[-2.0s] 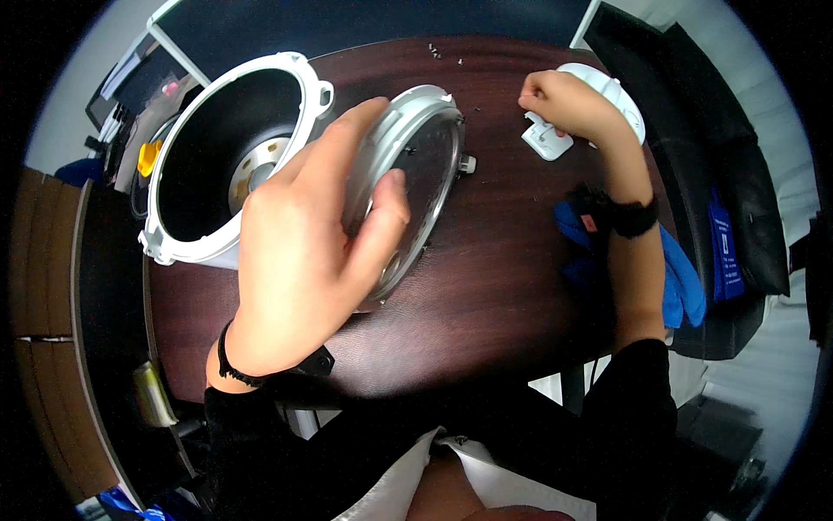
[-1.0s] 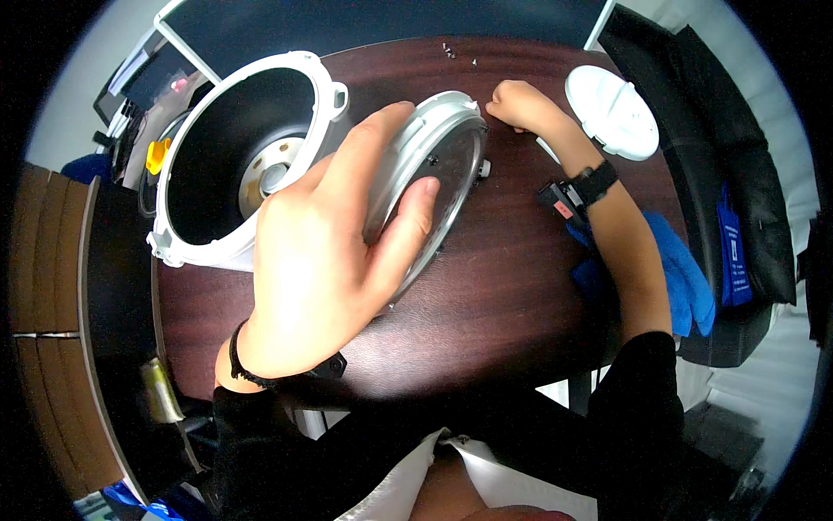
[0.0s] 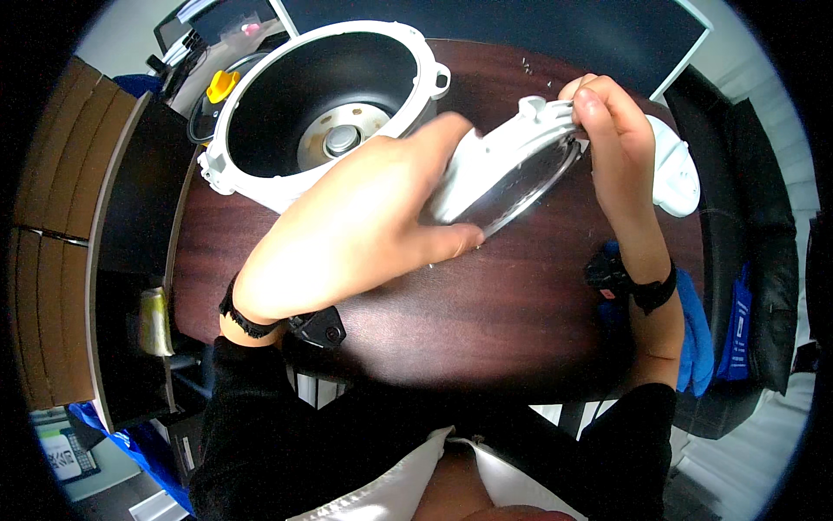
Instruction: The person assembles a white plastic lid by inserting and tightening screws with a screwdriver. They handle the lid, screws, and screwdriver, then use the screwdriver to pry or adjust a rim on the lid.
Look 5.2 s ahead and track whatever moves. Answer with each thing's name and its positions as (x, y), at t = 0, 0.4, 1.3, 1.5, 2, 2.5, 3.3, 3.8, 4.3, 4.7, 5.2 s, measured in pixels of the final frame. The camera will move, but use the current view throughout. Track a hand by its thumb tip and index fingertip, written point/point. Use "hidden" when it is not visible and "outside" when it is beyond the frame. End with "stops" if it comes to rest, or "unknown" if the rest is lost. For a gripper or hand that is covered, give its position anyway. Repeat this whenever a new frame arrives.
white plastic lid with metal inner plate: (505, 169) (504, 197) (516, 193) (523, 190) (527, 195) (527, 190) (531, 191) (531, 191) (531, 190) (532, 191) (537, 195)
left hand: (465, 234)/(470, 151) (454, 210)/(460, 135) (495, 254)/(514, 164) (486, 247)/(517, 159) (483, 257)/(521, 169) (484, 248)/(515, 159) (486, 256)/(514, 159) (487, 255)/(517, 162) (483, 253)/(518, 160) (485, 255)/(520, 161) (482, 261)/(519, 164)
right hand: (572, 96)/(568, 118) (605, 111)/(607, 141) (500, 245)/(517, 230) (509, 237)/(523, 222) (514, 246)/(528, 226) (515, 241)/(533, 222) (499, 247)/(528, 235) (512, 252)/(528, 231) (522, 255)/(529, 221) (517, 261)/(532, 238) (525, 250)/(530, 244)

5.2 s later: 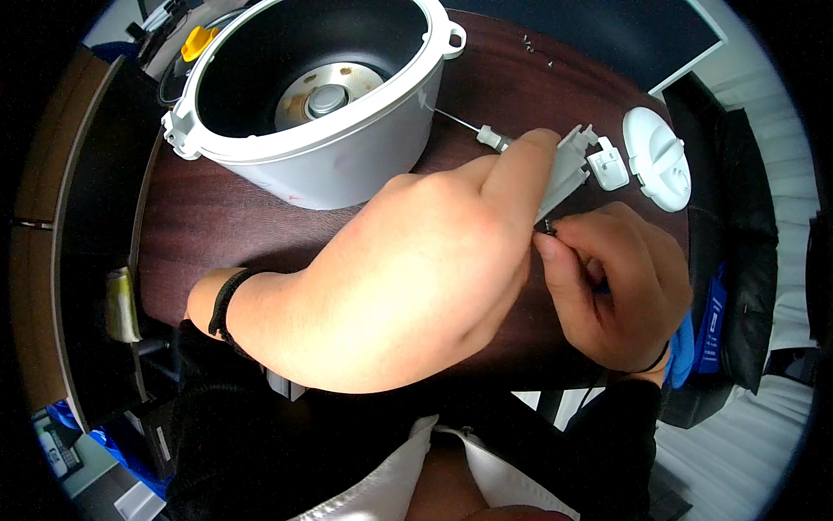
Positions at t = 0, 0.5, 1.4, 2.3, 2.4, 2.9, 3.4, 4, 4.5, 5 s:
right hand: (542, 237)/(552, 231) (540, 239)/(553, 233) (539, 254)/(562, 234) (546, 239)/(553, 233) (545, 236)/(553, 233) (542, 235)/(551, 224) (541, 242)/(555, 222) (548, 244)/(552, 233) stops

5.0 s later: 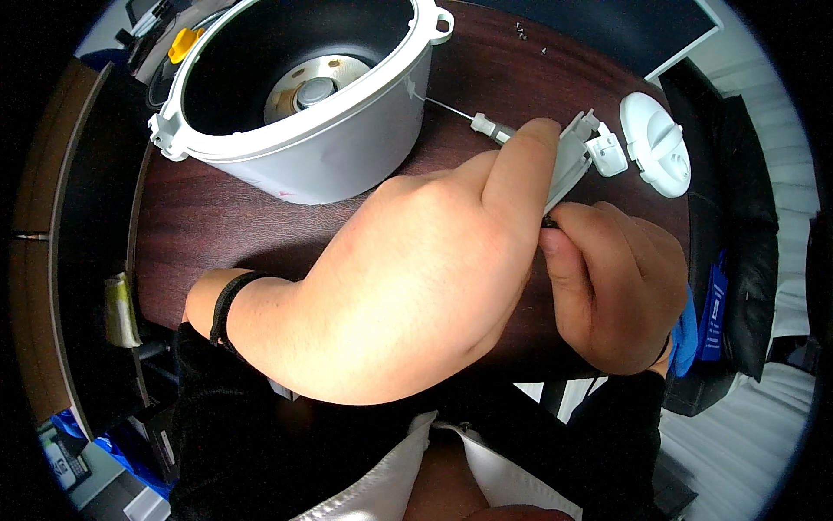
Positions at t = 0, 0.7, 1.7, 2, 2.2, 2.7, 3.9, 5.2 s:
white plastic lid with metal inner plate: (570, 164) (554, 166) (574, 181) (573, 179) (573, 177) (571, 174) (561, 165) (592, 215)
left hand: (488, 241)/(540, 131) (494, 239)/(547, 131) (503, 255)/(555, 139) (496, 259)/(558, 136) (495, 257)/(554, 137) (500, 255)/(555, 135) (488, 246)/(539, 119) (516, 283)/(581, 170)
right hand: (542, 237)/(548, 220) (544, 230)/(547, 211) (550, 255)/(560, 229) (550, 250)/(565, 227) (554, 245)/(570, 219) (548, 242)/(568, 223) (548, 233)/(557, 219) (558, 286)/(555, 281)

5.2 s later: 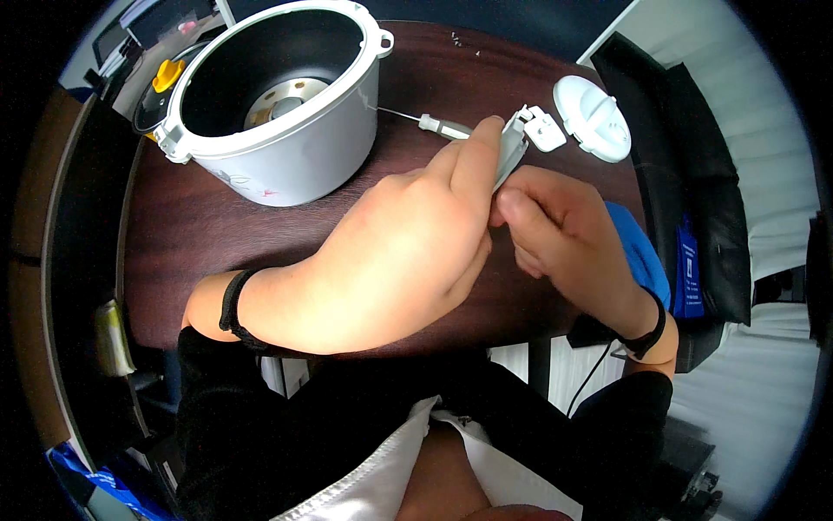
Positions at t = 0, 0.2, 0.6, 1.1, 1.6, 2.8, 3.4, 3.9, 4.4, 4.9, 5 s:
white plastic lid with metal inner plate: (510, 156) (511, 158) (505, 153) (404, 175) (359, 190) (484, 125) (483, 124) (485, 120) (486, 122) stops
screwdriver with grey and white handle: (432, 124) (432, 124) (432, 124) (432, 124) (425, 121) (581, 170) (580, 168) (583, 174) (586, 170) (562, 198) (566, 192)
left hand: (463, 224)/(494, 125) (469, 220)/(503, 125) (466, 220)/(487, 122) (370, 163)/(373, 89) (344, 167)/(330, 106) (480, 134)/(487, 78) (476, 137)/(484, 82) (481, 143)/(487, 83) (479, 145)/(487, 85) (473, 143)/(483, 82) (473, 143)/(483, 83)
right hand: (496, 216)/(496, 218) (497, 221)/(516, 206) (486, 201)/(497, 198) (534, 149)/(553, 160) (423, 134)/(434, 110) (574, 178)/(599, 191) (576, 176)/(592, 188) (578, 183)/(594, 194) (579, 175)/(591, 178) (556, 213)/(568, 236) (558, 201)/(568, 219)

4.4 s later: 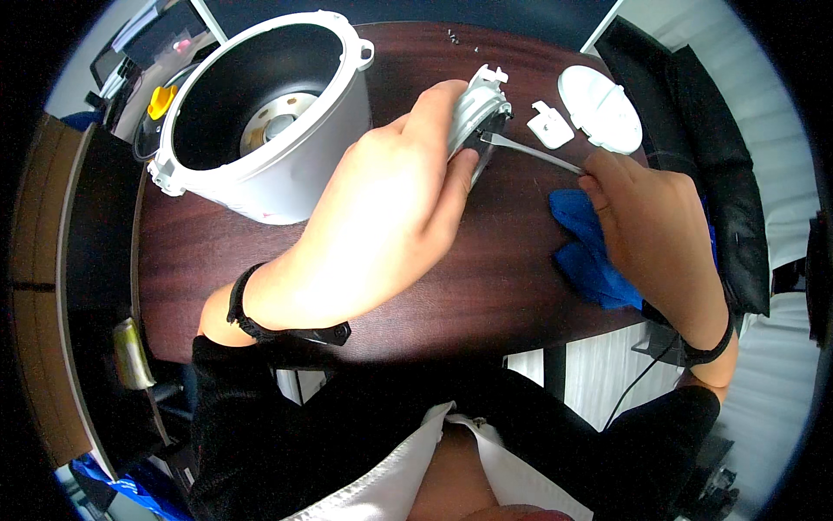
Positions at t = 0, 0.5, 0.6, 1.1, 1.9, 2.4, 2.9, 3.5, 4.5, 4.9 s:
white plastic lid with metal inner plate: (474, 133) (473, 135) (474, 138) (473, 142) (481, 140) (474, 138) (474, 145) (475, 148) (473, 149) (480, 151)
screwdriver with grey and white handle: (588, 176) (569, 213) (574, 207) (593, 178) (604, 176) (578, 184) (599, 172) (586, 208) (596, 178) (588, 231)
right hand: (582, 181)/(596, 182) (558, 223)/(572, 247) (560, 210)/(573, 228) (568, 183)/(583, 191) (551, 173)/(601, 190) (526, 174)/(574, 225) (539, 164)/(593, 203) (530, 170)/(588, 234) (532, 181)/(578, 200) (529, 174)/(585, 254)

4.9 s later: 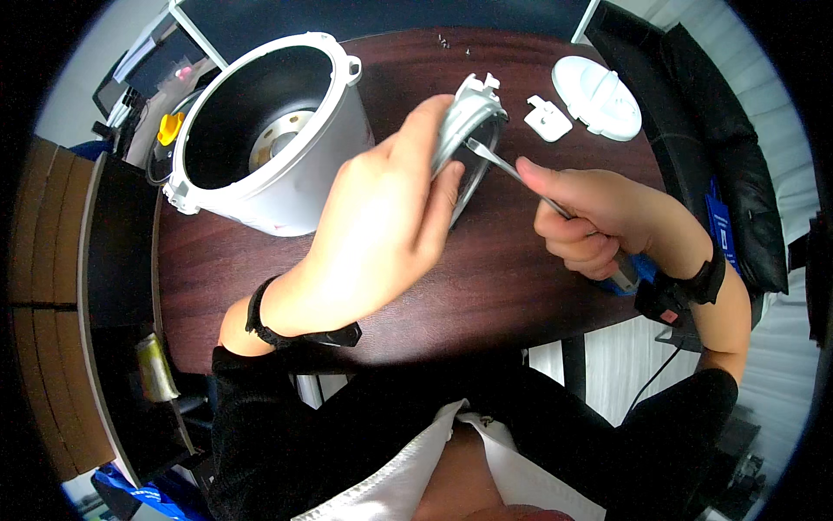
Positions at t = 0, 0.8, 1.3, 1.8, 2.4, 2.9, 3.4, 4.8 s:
white plastic lid with metal inner plate: (465, 148) (465, 152) (462, 151) (466, 154) (460, 165) (456, 165) (457, 165) (465, 106)
screwdriver with grey and white handle: (560, 208) (559, 198) (554, 210) (569, 172) (559, 172) (560, 157) (552, 195) (535, 206)
small dark screw: (467, 141) (471, 141) (464, 137) (468, 143) (466, 134) (458, 131) (464, 132) (467, 121)
left hand: (452, 165)/(455, 102) (458, 164)/(461, 100) (452, 163)/(454, 98) (459, 165)/(462, 103) (456, 156)/(456, 96) (449, 156)/(446, 95) (453, 158)/(449, 97) (447, 139)/(448, 53)
right hand: (516, 166)/(582, 239) (518, 162)/(580, 229) (506, 174)/(572, 236) (522, 177)/(574, 197) (515, 182)/(553, 202) (511, 168)/(573, 176) (506, 159)/(566, 229) (500, 142)/(561, 230)

